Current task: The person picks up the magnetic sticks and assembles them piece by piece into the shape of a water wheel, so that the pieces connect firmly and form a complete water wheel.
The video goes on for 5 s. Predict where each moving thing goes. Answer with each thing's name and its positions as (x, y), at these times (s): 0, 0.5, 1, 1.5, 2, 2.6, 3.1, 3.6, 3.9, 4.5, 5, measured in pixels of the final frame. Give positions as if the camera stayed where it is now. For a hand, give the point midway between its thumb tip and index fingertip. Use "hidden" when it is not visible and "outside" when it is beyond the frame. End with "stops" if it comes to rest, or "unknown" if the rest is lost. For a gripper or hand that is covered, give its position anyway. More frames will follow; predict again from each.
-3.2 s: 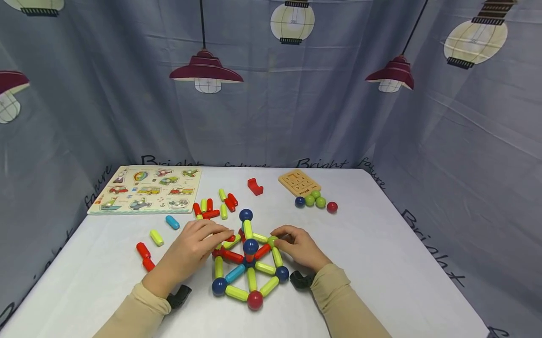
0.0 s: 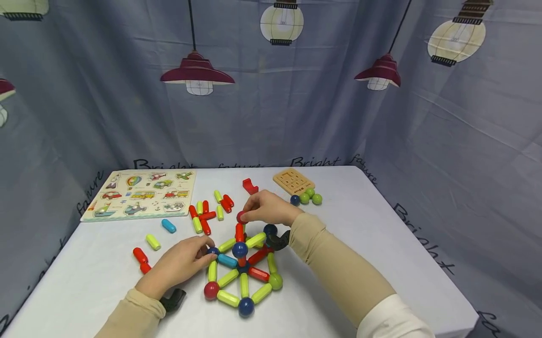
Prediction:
short lime magnetic stick: (197, 225) (197, 225) (197, 225) (195, 225) (196, 238) (196, 235) (215, 244) (210, 243) (243, 228) stops
long red magnetic stick: (205, 227) (205, 227) (205, 227) (205, 227) (205, 227) (205, 227) (205, 227) (205, 227) (205, 227) (201, 241) (203, 226)
short red magnetic stick: (208, 216) (208, 216) (208, 216) (208, 216) (208, 216) (208, 216) (208, 216) (208, 216) (210, 216) (194, 229) (194, 229)
long red magnetic stick: (193, 212) (193, 212) (193, 212) (193, 212) (188, 221) (180, 222) stops
left hand: (220, 255) (242, 258) (216, 232) (205, 235) (206, 239) (207, 239) (225, 248) (221, 244) (210, 233) (210, 245) (210, 230)
right hand: (246, 217) (245, 219) (271, 208) (277, 246) (271, 248) (271, 249) (273, 250) (283, 274) stops

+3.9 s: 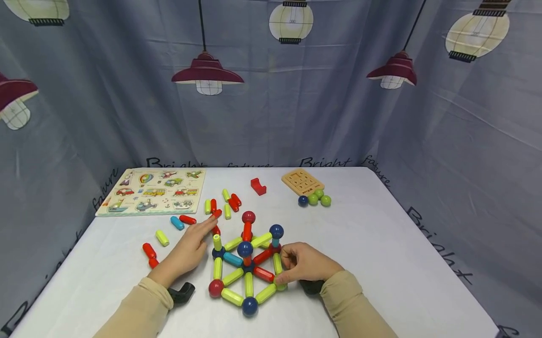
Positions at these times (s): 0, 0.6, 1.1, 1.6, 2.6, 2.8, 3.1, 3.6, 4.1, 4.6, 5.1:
long red magnetic stick: (216, 230) (206, 239) (208, 224) (227, 242) (234, 225) stops
dark blue magnetic ball: (303, 201) (303, 201) (303, 201) (303, 201) (303, 201) (303, 201) (301, 201) (280, 200) (246, 211) (245, 216) (276, 221)
short red magnetic stick: (217, 214) (202, 226) stops
left hand: (217, 231) (217, 243) (216, 228) (235, 247) (223, 251) (224, 251) (223, 252) (224, 251) (225, 249) (245, 252) (237, 252)
right hand: (288, 275) (286, 274) (286, 273) (286, 271) (290, 273) (303, 226) (309, 198) (283, 203) (253, 211) (253, 217) (266, 216)

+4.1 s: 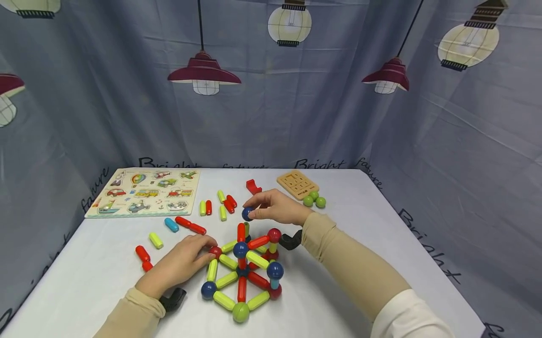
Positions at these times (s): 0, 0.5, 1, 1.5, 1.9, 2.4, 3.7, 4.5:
magnetic water wheel assembly: (242, 270) (242, 270) (242, 270) (244, 268) (246, 264) (247, 264) (247, 264) (252, 257)
dark blue magnetic ball: (247, 214) (248, 220) (293, 240) stops
short red magnetic stick: (197, 228) (197, 228) (197, 228) (197, 228) (197, 228) (197, 228) (220, 275) (216, 243)
left hand: (222, 252) (244, 255) (234, 255) (225, 265) (221, 257) (221, 248) (224, 280) (218, 256)
right hand: (251, 213) (250, 219) (263, 218) (278, 255) (284, 266) (277, 245) (276, 244) (286, 249)

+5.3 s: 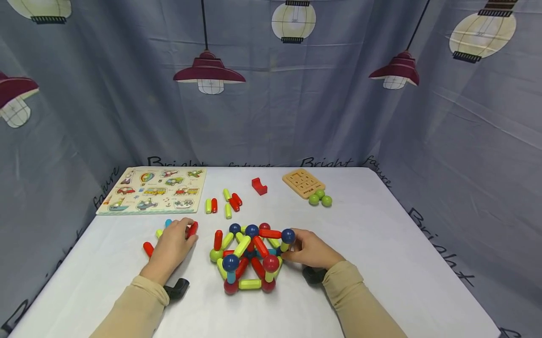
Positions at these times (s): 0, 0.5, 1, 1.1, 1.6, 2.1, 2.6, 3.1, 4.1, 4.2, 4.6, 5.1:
short red magnetic stick: (218, 239) (218, 239) (218, 239) (217, 238) (216, 241) (242, 225) stops
long red magnetic stick: (192, 230) (233, 228) (230, 222) stops
green magnetic ball: (327, 201) (327, 201) (327, 201) (327, 201) (327, 201) (327, 201) (327, 201) (327, 201) (327, 201) (327, 201) (326, 201) (313, 196)
left hand: (200, 231) (232, 233) (233, 234) (230, 237) (225, 248) (222, 252) (224, 253) (226, 259) stops
right hand: (285, 252) (285, 251) (284, 251) (284, 251) (285, 253) (286, 256) (288, 258) (295, 255) (288, 258) (290, 252) (334, 197) (315, 198)

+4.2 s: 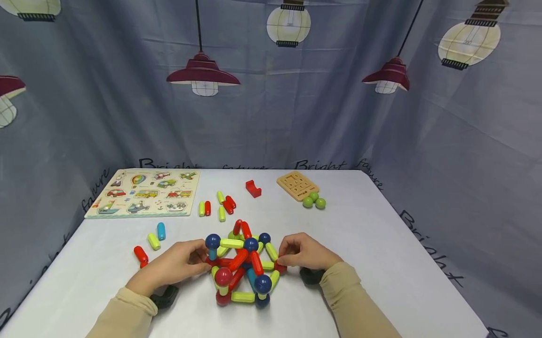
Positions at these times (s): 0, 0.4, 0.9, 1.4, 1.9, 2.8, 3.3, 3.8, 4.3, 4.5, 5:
green magnetic ball: (320, 204) (320, 203) (307, 198) (237, 213) (227, 217) (213, 221) stops
short lime magnetic stick: (153, 241) (153, 241) (153, 241) (153, 241) (153, 241) (153, 241) (153, 241) (158, 241) (163, 241) (165, 240) (202, 242)
left hand: (215, 265) (217, 263) (217, 263) (217, 263) (218, 264) (218, 264) (220, 275) unknown
right hand: (284, 255) (327, 199) (309, 200) (245, 214) (240, 216) (281, 261) (280, 250) (280, 258) stops

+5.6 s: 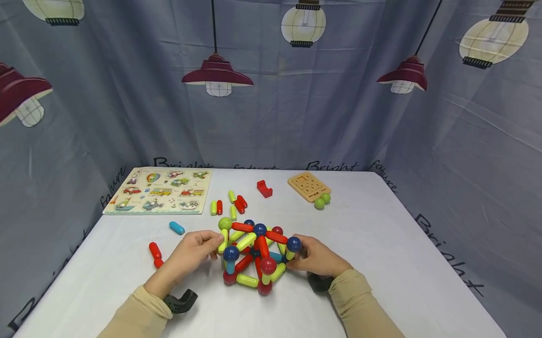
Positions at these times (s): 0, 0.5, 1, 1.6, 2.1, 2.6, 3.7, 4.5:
short light blue magnetic stick: (176, 227) (176, 227) (186, 234) (197, 241) (206, 221) (252, 259) stops
short red magnetic stick: (155, 251) (155, 251) (155, 251) (155, 251) (155, 251) (155, 251) hidden (196, 251)
left hand: (229, 240) (231, 238) (186, 229) (199, 244) (219, 228) (256, 260) (176, 251) (197, 257)

